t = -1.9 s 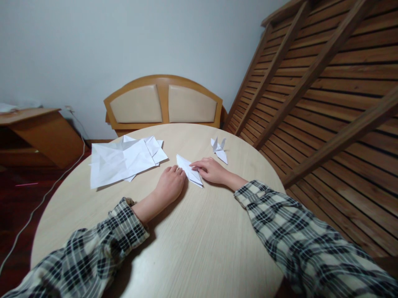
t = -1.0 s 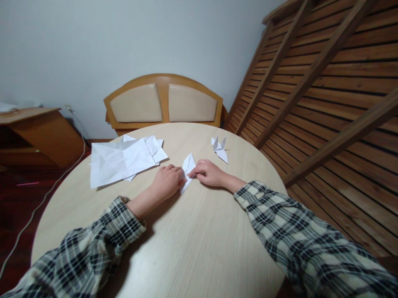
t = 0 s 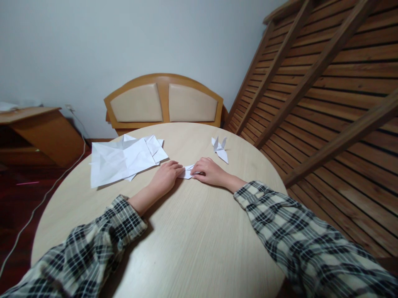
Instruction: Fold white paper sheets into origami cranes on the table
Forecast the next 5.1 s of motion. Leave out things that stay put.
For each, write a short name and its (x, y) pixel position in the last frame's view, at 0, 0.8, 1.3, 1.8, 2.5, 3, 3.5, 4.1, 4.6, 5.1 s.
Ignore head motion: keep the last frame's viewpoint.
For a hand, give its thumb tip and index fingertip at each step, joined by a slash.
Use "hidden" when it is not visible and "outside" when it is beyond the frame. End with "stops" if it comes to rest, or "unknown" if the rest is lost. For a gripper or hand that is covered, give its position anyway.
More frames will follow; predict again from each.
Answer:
right hand: (193, 176)/(191, 176) (193, 171)/(195, 173) (194, 171)/(193, 172) (196, 172)/(191, 174) (200, 170)/(197, 174) (194, 175)/(191, 174) (193, 174)/(193, 174) (193, 175)/(191, 173) (193, 174)/(190, 174) (191, 172)/(191, 176)

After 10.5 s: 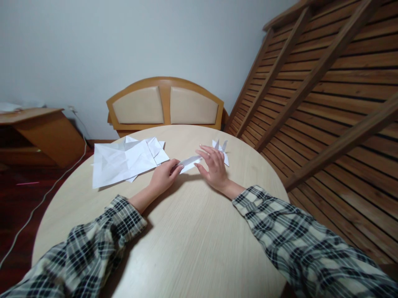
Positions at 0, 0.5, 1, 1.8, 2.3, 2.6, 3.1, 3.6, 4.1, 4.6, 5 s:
partly folded white paper crane: (188, 164) (183, 167) (183, 171) (183, 171) (184, 171) (186, 172) (187, 174) (188, 177) (189, 182) stops
left hand: (182, 167)/(180, 169) (185, 166)/(187, 165) unknown
right hand: (195, 164)/(193, 154) (193, 173)/(184, 167) (192, 174)/(184, 172) (192, 172)/(188, 172) (192, 166)/(197, 170) (191, 165)/(194, 176) (190, 167)/(196, 177) (187, 170)/(189, 172) (186, 170)/(188, 178) (193, 160)/(195, 174) (200, 154)/(198, 171)

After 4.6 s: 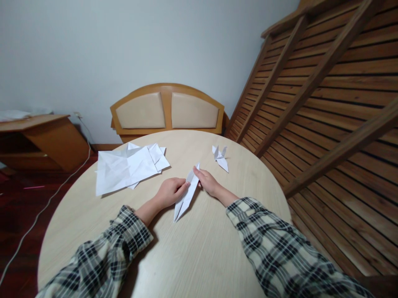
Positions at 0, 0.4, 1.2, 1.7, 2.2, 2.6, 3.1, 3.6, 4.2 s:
partly folded white paper crane: (188, 190) (188, 187) (181, 175) (182, 173) (183, 173) (183, 175) stops
left hand: (188, 184)/(182, 194) (187, 182)/(181, 192) (179, 171)/(176, 181) (185, 174)/(183, 175) (184, 175)/(185, 175) (186, 178)/(187, 179) (190, 178)/(190, 179) (188, 177)/(188, 178) (186, 180)/(190, 176)
right hand: (193, 167)/(195, 180) (200, 161)/(198, 177) (183, 178)/(185, 182) (185, 175)/(185, 178) (186, 176)/(187, 174) (188, 176)/(189, 167) (187, 176)/(185, 171) (186, 177)/(185, 175) (191, 174)/(187, 172)

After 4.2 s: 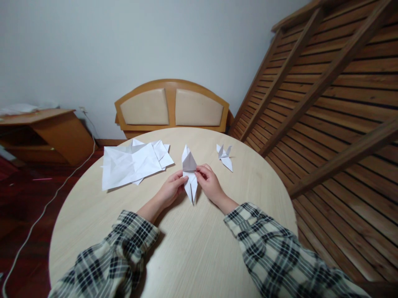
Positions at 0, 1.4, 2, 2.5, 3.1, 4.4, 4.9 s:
left hand: (191, 178)/(194, 174) (188, 175)/(190, 173) (188, 174)/(187, 171) (188, 175)/(188, 172) (187, 173)/(186, 178) (189, 176)/(189, 175) (183, 174)/(185, 170)
right hand: (195, 172)/(191, 171) (196, 176)/(188, 177) (195, 171)/(194, 166) (194, 171)/(194, 175) (196, 169)/(196, 175) (195, 170)/(197, 177) (195, 174)/(189, 170)

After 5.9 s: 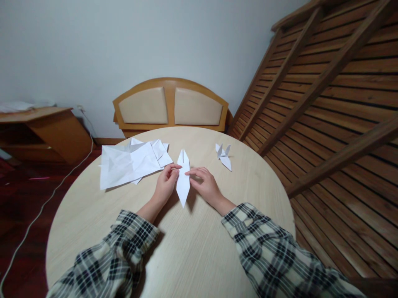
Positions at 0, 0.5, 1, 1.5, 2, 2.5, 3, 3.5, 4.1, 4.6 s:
partly folded white paper crane: (183, 175) (185, 165) (187, 164) (186, 164) (186, 165) (182, 168) (184, 170) (185, 173) (181, 177) (185, 164)
left hand: (179, 171)/(180, 168) (179, 172)/(182, 169) (186, 174)/(184, 171) (184, 173)/(181, 173) (184, 171)/(182, 166) (182, 170)/(181, 177) (180, 167)/(177, 172) (184, 170)/(181, 173) (180, 169)/(178, 173) (178, 166)/(185, 176)
right hand: (190, 179)/(184, 176) (192, 174)/(188, 174) (192, 170)/(190, 175) (190, 172)/(196, 172) (188, 172)/(190, 172) (187, 177)/(188, 168) (195, 173)/(187, 171) (191, 173)/(191, 168) (189, 180)/(182, 178) (188, 174)/(188, 176)

